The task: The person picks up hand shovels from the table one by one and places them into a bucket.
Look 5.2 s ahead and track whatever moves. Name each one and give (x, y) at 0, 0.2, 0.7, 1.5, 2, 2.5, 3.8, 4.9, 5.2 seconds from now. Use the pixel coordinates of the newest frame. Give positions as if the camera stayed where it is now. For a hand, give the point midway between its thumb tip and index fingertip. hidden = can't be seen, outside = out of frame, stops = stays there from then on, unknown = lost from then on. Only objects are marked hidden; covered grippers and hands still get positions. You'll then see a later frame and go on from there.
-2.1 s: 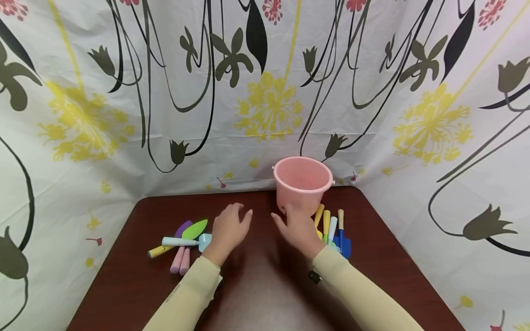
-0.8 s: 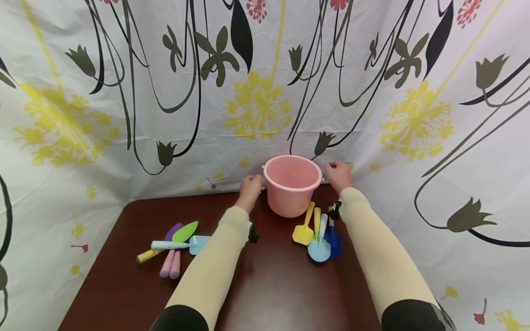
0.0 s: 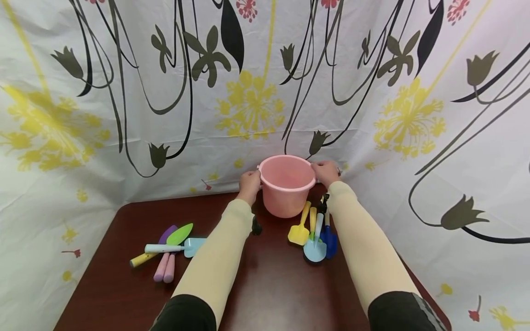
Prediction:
pink plastic bucket: (287, 186) (286, 186) (285, 186) (262, 197) (250, 212) (247, 219) stops
left hand: (264, 172) (264, 171) (263, 172) (237, 180) (223, 194) (219, 202) stops
right hand: (317, 165) (315, 166) (313, 166) (296, 183) (285, 194) (282, 201) (282, 202) (316, 193) (330, 197)

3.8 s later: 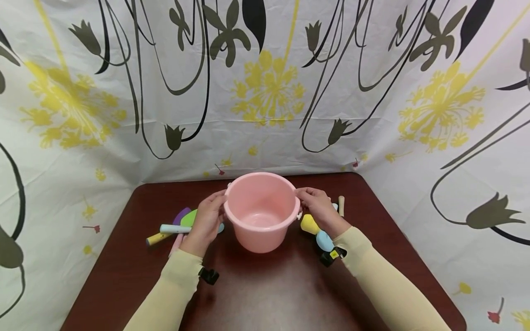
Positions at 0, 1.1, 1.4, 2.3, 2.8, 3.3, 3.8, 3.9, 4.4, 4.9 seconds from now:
dark blue shovel with wooden handle: (342, 222) (342, 222) (342, 222) (341, 221) (343, 221) (347, 220) (352, 216) (353, 213) (346, 203) (339, 197)
right hand: (298, 193) (334, 185) (348, 189) (344, 203) (349, 202) (355, 199) (359, 190) (360, 188) (358, 173) (350, 165)

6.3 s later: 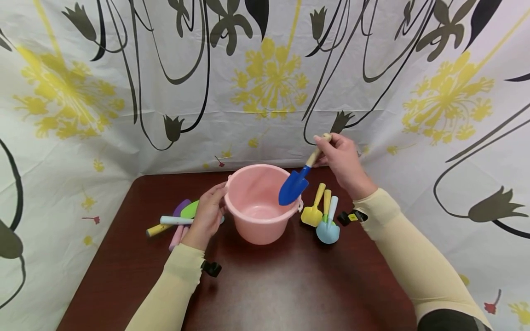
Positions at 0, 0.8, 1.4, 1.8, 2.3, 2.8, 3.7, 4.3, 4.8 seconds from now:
dark blue shovel with wooden handle: (302, 175) (272, 184) (264, 196) (259, 200) (257, 203) (254, 205) (260, 206) (260, 206) (263, 207)
right hand: (320, 143) (288, 158) (274, 172) (265, 179) (261, 182) (260, 187) (270, 196) (269, 200) (274, 203)

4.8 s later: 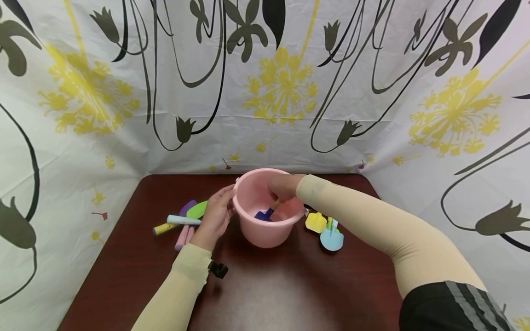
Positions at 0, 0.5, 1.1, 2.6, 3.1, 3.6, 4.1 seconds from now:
right hand: (281, 207) (277, 204) (295, 171) (345, 206) stops

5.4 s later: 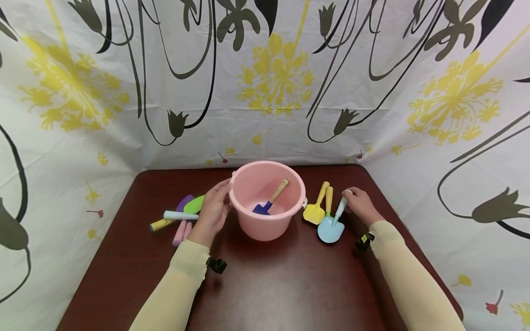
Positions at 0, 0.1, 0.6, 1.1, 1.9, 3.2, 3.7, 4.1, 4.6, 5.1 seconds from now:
light blue shovel: (335, 221) (334, 222) (329, 221) (328, 218) (339, 190) (302, 177) (285, 182) (279, 184) (267, 189) (261, 195)
right hand: (348, 193) (348, 194) (348, 199) (351, 196) (370, 176) (333, 159) (310, 164) (301, 164) (283, 169) (270, 173)

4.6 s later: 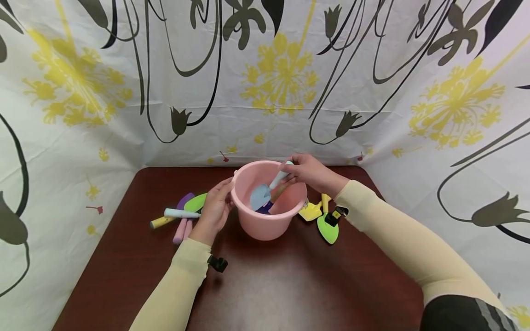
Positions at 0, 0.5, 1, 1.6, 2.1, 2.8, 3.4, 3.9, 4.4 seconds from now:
light blue shovel: (269, 188) (263, 195) (263, 202) (262, 206) (260, 207) stops
right hand: (286, 168) (272, 173) (265, 180) (260, 188) (255, 184) (255, 188) (263, 176) (292, 161) (322, 167)

